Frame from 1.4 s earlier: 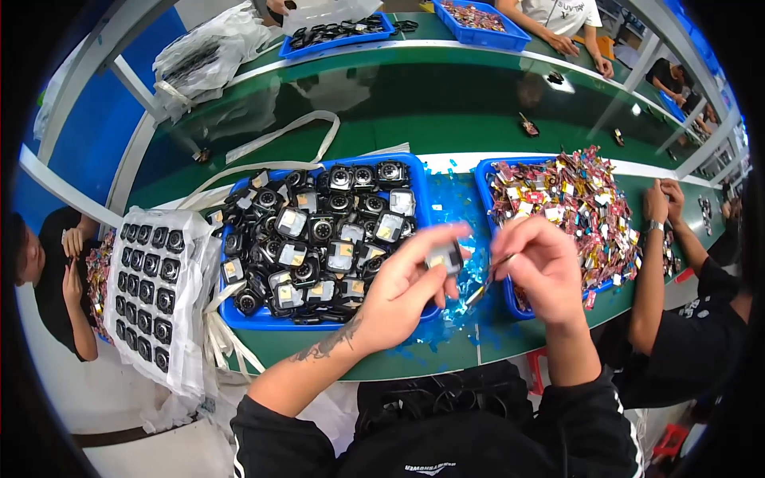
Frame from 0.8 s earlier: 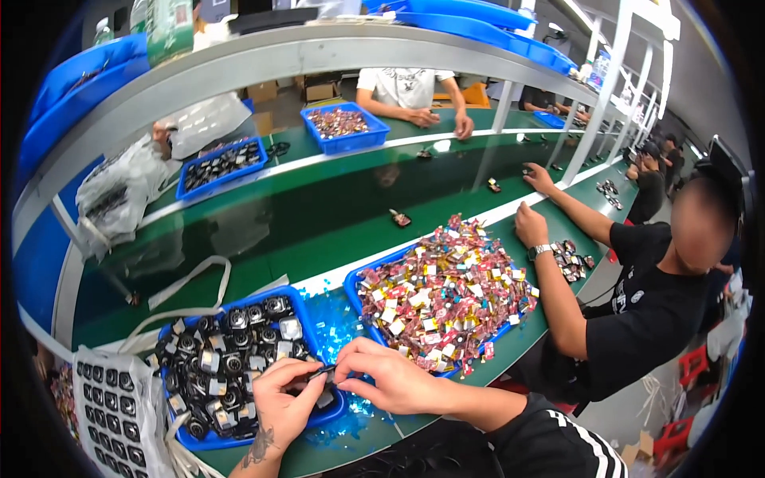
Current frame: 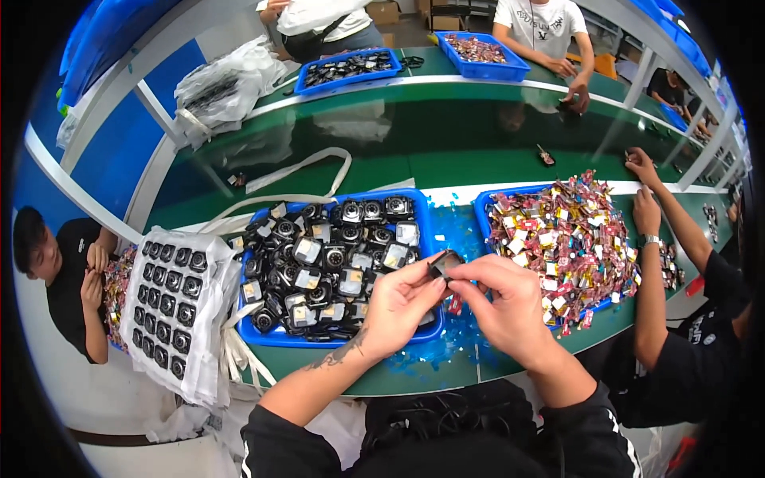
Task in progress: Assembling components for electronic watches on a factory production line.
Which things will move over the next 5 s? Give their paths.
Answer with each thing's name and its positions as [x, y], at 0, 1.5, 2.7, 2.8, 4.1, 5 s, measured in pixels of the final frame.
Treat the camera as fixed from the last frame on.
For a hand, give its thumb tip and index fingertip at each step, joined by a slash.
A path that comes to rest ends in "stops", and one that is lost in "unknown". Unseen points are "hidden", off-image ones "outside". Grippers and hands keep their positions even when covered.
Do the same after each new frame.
black watch case: [446, 264] [432, 256] [452, 274] [453, 273] hidden [493, 156]
red circuit board with battery: [453, 304] [451, 285] [456, 293] [457, 294] hidden [487, 155]
left hand: [440, 285]/[450, 258] [424, 272]/[415, 229] [449, 300]/[460, 272] [450, 299]/[461, 271] [353, 251]/[351, 241] [413, 275]/[403, 255]
right hand: [459, 286]/[456, 273] [462, 292]/[481, 264] [465, 291]/[483, 275] [465, 290]/[484, 275] [431, 164]/[444, 163] [576, 232]/[585, 229]

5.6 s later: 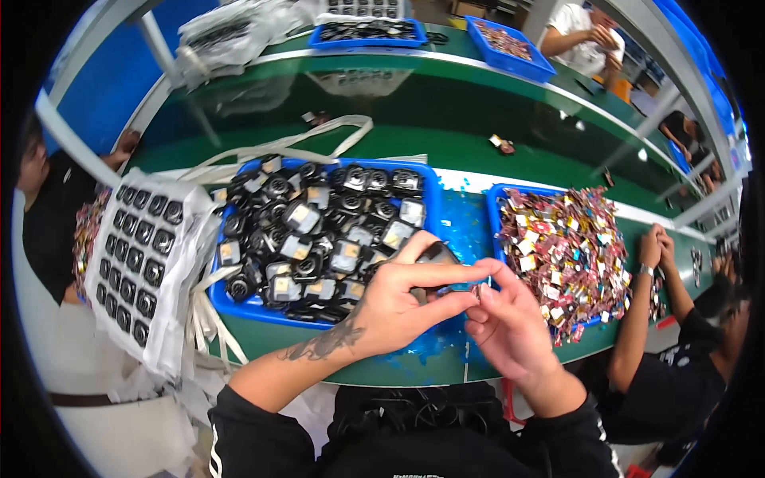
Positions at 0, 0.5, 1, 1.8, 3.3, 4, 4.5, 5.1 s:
black watch case: [435, 257] [425, 251] [433, 262] [444, 271] [463, 266] [461, 259] [460, 278] [467, 278]
red circuit board with battery: [480, 288] [464, 280] [469, 284] [469, 295] [457, 298] [459, 287] [472, 306] [467, 283]
left hand: [460, 304]/[476, 267] [456, 286]/[457, 278] [456, 298]/[459, 288] [460, 304]/[466, 302] [447, 287]/[457, 252] [443, 275]/[458, 246] [456, 305]/[466, 284] [458, 297]/[469, 261]
right hand: [490, 284]/[486, 262] [472, 286]/[487, 258] [471, 277]/[479, 271] [475, 285]/[468, 270] [468, 282]/[472, 274] [468, 298]/[474, 279] [490, 297]/[488, 294] [473, 294]/[495, 276]

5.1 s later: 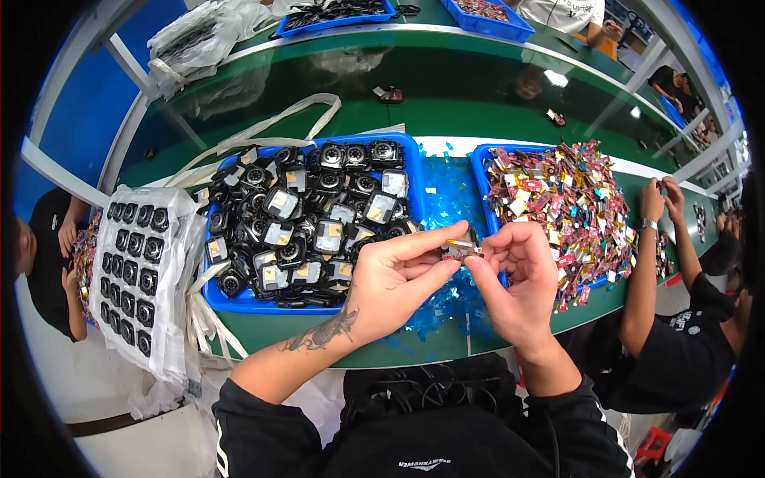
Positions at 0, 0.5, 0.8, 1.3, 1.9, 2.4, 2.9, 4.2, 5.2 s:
black watch case: [460, 244] [431, 237] [412, 241] [380, 217] [366, 207] [435, 103] [518, 96] stops
red circuit board with battery: [460, 250] [433, 239] [413, 242] [374, 224] [355, 219] [425, 111] [513, 92] stops
black watch case: hidden hidden hidden hidden hidden hidden [331, 213] [377, 204] [410, 239]
red circuit board with battery: hidden hidden hidden hidden hidden hidden hidden [520, 219] [450, 272]
left hand: [452, 265]/[460, 226] [447, 251]/[442, 202] [443, 247]/[439, 216] [441, 233]/[424, 180] [417, 214]/[419, 177] [334, 203]/[311, 188] [343, 220]/[339, 211] [419, 242]/[422, 208] [444, 272]/[445, 261]
right hand: [468, 261]/[490, 240] [459, 250]/[472, 212] [458, 252]/[465, 208] [454, 221]/[450, 172] [446, 208]/[444, 164] [454, 119]/[453, 99] [502, 113]/[503, 110] [538, 219]/[535, 212] [457, 244]/[449, 261]

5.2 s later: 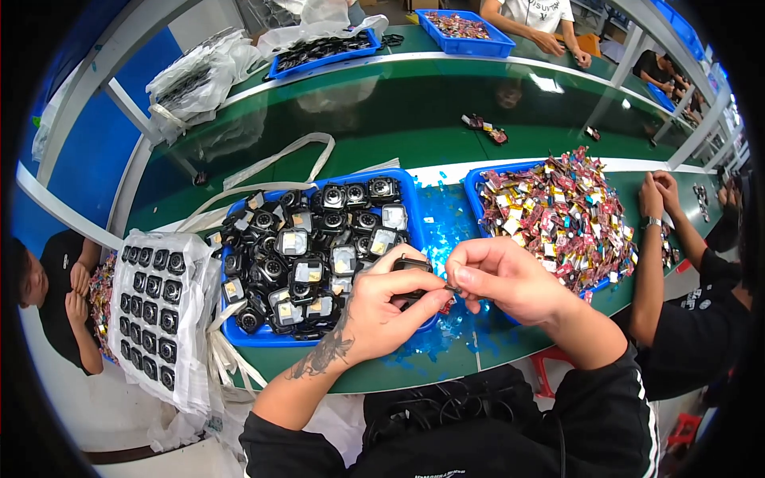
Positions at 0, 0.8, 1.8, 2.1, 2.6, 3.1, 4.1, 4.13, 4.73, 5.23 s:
black watch case: [411, 270] [417, 272] [410, 239] [433, 247] [435, 249] [425, 237] [438, 261] [438, 261] [444, 260] [447, 258]
red circuit board with battery: [451, 296] [460, 293] [431, 256] [439, 270] [443, 276] [447, 261] [447, 278] [447, 278] [448, 280] [454, 279]
left hand: [445, 297]/[446, 286] [443, 300]/[448, 287] [414, 260]/[401, 205] [427, 272]/[430, 231] [432, 280]/[434, 235] [419, 259]/[419, 213] [443, 286]/[450, 259] [442, 285]/[450, 255] [445, 289]/[444, 232] [445, 284]/[446, 229]
right hand: [454, 271]/[449, 286] [457, 287]/[458, 297] [469, 259]/[458, 244] [450, 267]/[453, 257] [441, 266]/[444, 259] [458, 272]/[466, 254] [456, 280]/[471, 260] [457, 279]/[472, 258] [457, 274]/[482, 270] [457, 268]/[479, 252]

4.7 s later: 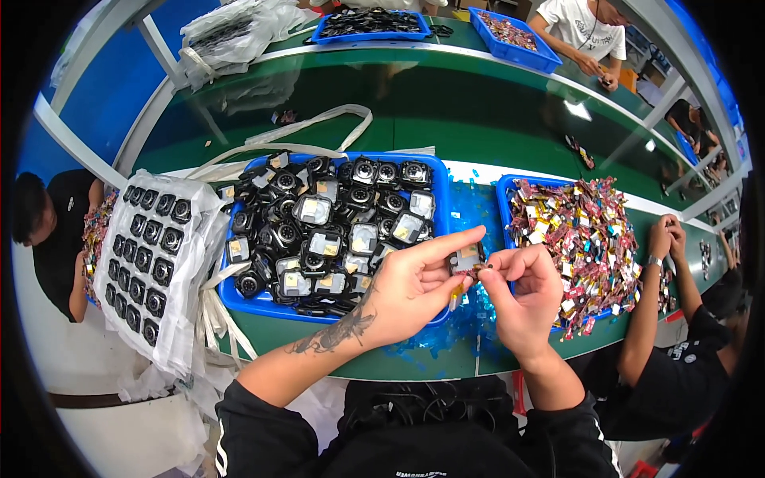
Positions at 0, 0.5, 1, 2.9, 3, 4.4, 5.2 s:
black watch case: [465, 258] [470, 257] [456, 208] [525, 147] stops
red circuit board with battery: [466, 278] [473, 279] [456, 217] [521, 146] stops
black watch case: hidden hidden hidden [444, 251] [449, 247] [434, 275] [455, 250]
red circuit board with battery: hidden hidden hidden hidden hidden [465, 280] [453, 269]
left hand: [465, 287]/[475, 230] [467, 282]/[479, 227] [430, 235]/[434, 190] [443, 254]/[447, 225] [452, 255]/[459, 228] [464, 286]/[463, 283] [448, 269]/[462, 218]
right hand: [478, 274]/[505, 275] [480, 268]/[505, 256] [469, 211]/[471, 171] [604, 250]/[608, 248] [616, 246]/[620, 245] [477, 283]/[486, 280] [478, 279]/[478, 263]

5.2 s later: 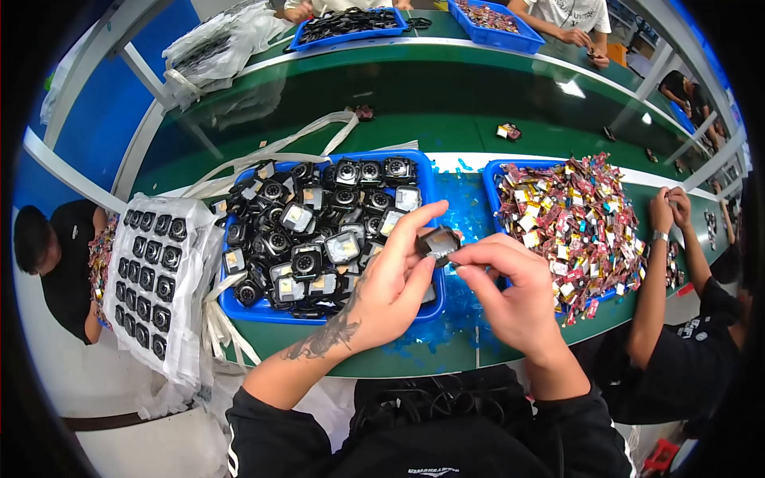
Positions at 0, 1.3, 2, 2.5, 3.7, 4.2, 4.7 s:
black watch case: [439, 243] [445, 234] [436, 224] [435, 253] [442, 245] [471, 122] [485, 125]
red circuit board with battery: [439, 263] [449, 272] [453, 261] [460, 260] [456, 246] [467, 123] [486, 129]
left hand: [434, 263]/[443, 210] [439, 267]/[446, 216] [430, 261]/[456, 241] [444, 282]/[451, 272] [444, 266]/[441, 223] outside [260, 213]/[283, 177]
right hand: [465, 270]/[463, 254] [451, 253]/[457, 247] [466, 270]/[468, 255] [466, 282]/[471, 268] [455, 259]/[463, 215] [480, 133]/[483, 109] [506, 122]/[501, 101]

